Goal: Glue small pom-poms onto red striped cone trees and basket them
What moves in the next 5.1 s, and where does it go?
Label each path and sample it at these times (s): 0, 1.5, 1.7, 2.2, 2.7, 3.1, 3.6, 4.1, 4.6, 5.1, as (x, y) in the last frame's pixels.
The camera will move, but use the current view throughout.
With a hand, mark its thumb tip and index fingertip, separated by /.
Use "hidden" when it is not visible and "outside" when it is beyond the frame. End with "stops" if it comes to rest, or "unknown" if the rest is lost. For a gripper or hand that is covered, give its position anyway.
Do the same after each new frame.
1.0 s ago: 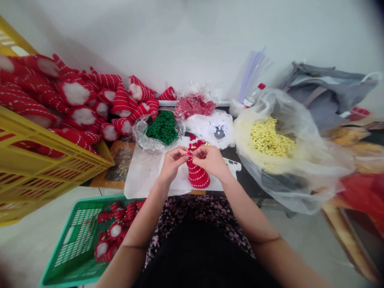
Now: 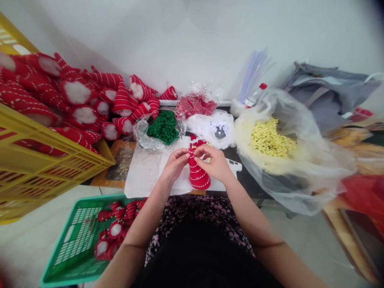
red striped cone tree: (198, 171) (192, 171) (193, 172) (193, 172) (192, 171) (188, 166) stops
white hot glue gun: (235, 167) (237, 172) (221, 174) (213, 173) (217, 174) (234, 173) (233, 167) stops
left hand: (191, 155)/(189, 153) (190, 154)/(189, 153) (192, 155)/(190, 153) (193, 155)/(191, 153) (191, 154)/(189, 152) (183, 150)/(182, 149) (185, 151)/(183, 151) stops
right hand: (196, 158)/(195, 157) (229, 176)/(224, 173) (215, 180)/(216, 179) (208, 176)/(217, 178) (212, 178)/(220, 179) (230, 171)/(236, 184) (207, 160)/(204, 159) (203, 166)/(202, 168) (202, 165)/(199, 167) (197, 166)/(191, 166)

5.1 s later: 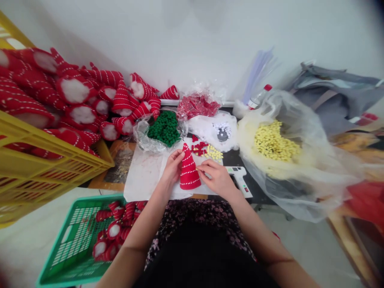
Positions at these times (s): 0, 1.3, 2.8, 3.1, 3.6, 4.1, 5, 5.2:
small yellow pom-pom: (197, 168) hidden (190, 176) (191, 177) (183, 173) (184, 174) (193, 174) (192, 174)
small yellow pom-pom: hidden hidden (198, 159) (196, 159) (187, 156) (190, 156) (197, 156) (196, 155)
left hand: (186, 153)/(183, 155) (197, 155)/(192, 157) (192, 155)/(189, 157) (192, 156)/(188, 157) (184, 153)/(180, 154) (186, 154)/(182, 154) (192, 154)/(188, 154) (192, 153)/(188, 154)
right hand: (200, 171)/(194, 170) (197, 176)/(193, 178) (197, 159)/(197, 161) (199, 158)/(196, 159) (202, 153)/(200, 153) unknown

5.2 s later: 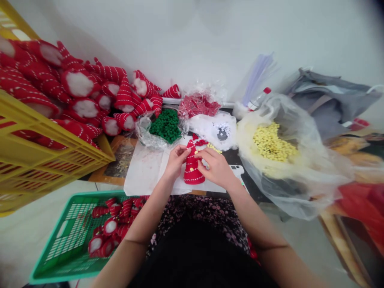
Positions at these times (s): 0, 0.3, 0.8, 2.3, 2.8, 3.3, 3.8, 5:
red striped cone tree: (193, 166) (193, 165) (189, 165) (189, 164) (190, 165) (191, 166) (191, 166) (185, 169)
small yellow pom-pom: (191, 170) (189, 169) (183, 168) (184, 168) (184, 168) (186, 169) (188, 170) (178, 172)
small yellow pom-pom: (196, 152) (195, 152) (189, 151) (191, 151) (190, 151) (192, 153) (194, 154) (185, 155)
small red pom-pom: hidden (204, 152) (208, 156) (194, 174) hidden hidden hidden hidden
small white pom-pom: hidden hidden hidden hidden (223, 130) (213, 139) (195, 167) (188, 168)
left hand: (193, 149)/(188, 151) (191, 149)/(186, 151) (186, 148)/(183, 150) (188, 148)/(183, 151) (187, 148)/(182, 150) (189, 149)/(184, 151) (190, 150)/(185, 152) (183, 152)/(178, 153)
right hand: (200, 161)/(193, 161) (208, 154)/(201, 155) (210, 159)/(207, 158) (196, 176)/(190, 177) (226, 133)/(222, 133) (214, 142)/(212, 140) (198, 168)/(191, 170) (189, 146)/(187, 143)

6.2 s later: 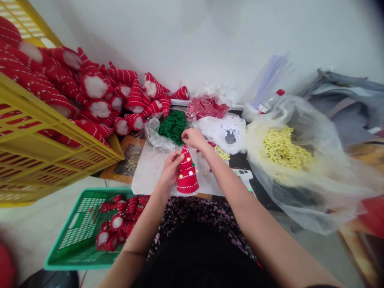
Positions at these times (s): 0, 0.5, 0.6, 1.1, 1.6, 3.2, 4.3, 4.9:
white hot glue gun: (245, 177) (245, 177) (245, 177) (245, 177) (245, 177) (243, 180) (250, 172) (237, 169)
red striped cone tree: hidden hidden hidden hidden hidden hidden (164, 145) (191, 163)
small yellow pom-pom: (181, 176) (188, 177) (189, 177) (189, 177) (176, 174) hidden hidden hidden
small white pom-pom: (191, 173) (198, 174) (199, 174) (199, 175) (185, 170) hidden hidden hidden
small green pom-pom: (185, 137) (192, 154) (192, 155) (193, 154) (179, 149) hidden hidden hidden
left hand: (186, 156)/(181, 157) (192, 156)/(188, 156) (193, 156)/(189, 156) (194, 157)/(189, 157) (183, 152)/(179, 152) (122, 216)/(118, 217) (157, 157)/(155, 157) (184, 171)/(181, 158)
right hand: (185, 140)/(181, 139) (194, 153)/(193, 153) (192, 154)/(190, 155) (196, 154)/(191, 155) (200, 160)/(195, 158) (243, 186)/(248, 179) (233, 181)/(232, 175) (221, 178)/(218, 172)

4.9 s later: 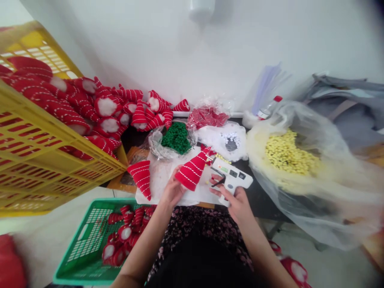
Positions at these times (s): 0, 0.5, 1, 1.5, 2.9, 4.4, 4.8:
white hot glue gun: (233, 177) (231, 172) (230, 170) (240, 182) (231, 190) (230, 185) (232, 183)
red striped cone tree: (192, 171) (198, 172) (200, 169) stops
left hand: (185, 179)/(182, 167) (197, 171)/(202, 174) (198, 161)/(192, 161) (201, 160)/(196, 152) (200, 158)/(196, 153) (197, 156)/(195, 153) (196, 157)/(195, 153)
right hand: (220, 186)/(218, 181) (218, 181)/(216, 175) (218, 178)/(216, 171) (232, 186)/(226, 192) (225, 196)/(223, 195) (224, 191)/(224, 190) (226, 185)/(222, 197)

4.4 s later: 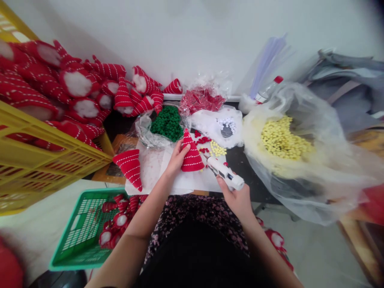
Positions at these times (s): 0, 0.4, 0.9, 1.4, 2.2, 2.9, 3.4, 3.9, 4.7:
white hot glue gun: (225, 173) (227, 171) (224, 171) (215, 183) (211, 182) (216, 172) (216, 173) (227, 170) (230, 168)
left hand: (190, 144)/(188, 141) (189, 145)/(188, 140) (190, 145)/(189, 141) (192, 147)/(192, 143) (197, 149)/(193, 145) (195, 149)/(193, 146) (194, 149)/(192, 145) (189, 147)/(190, 143) (189, 146)/(190, 143)
right hand: (219, 179)/(218, 178) (221, 174)/(216, 185) (219, 175)/(216, 185) (211, 187)/(210, 186) (207, 186)/(210, 188) (209, 178)/(209, 177) (211, 180)/(213, 180) (221, 174)/(217, 184) (221, 173)/(221, 173)

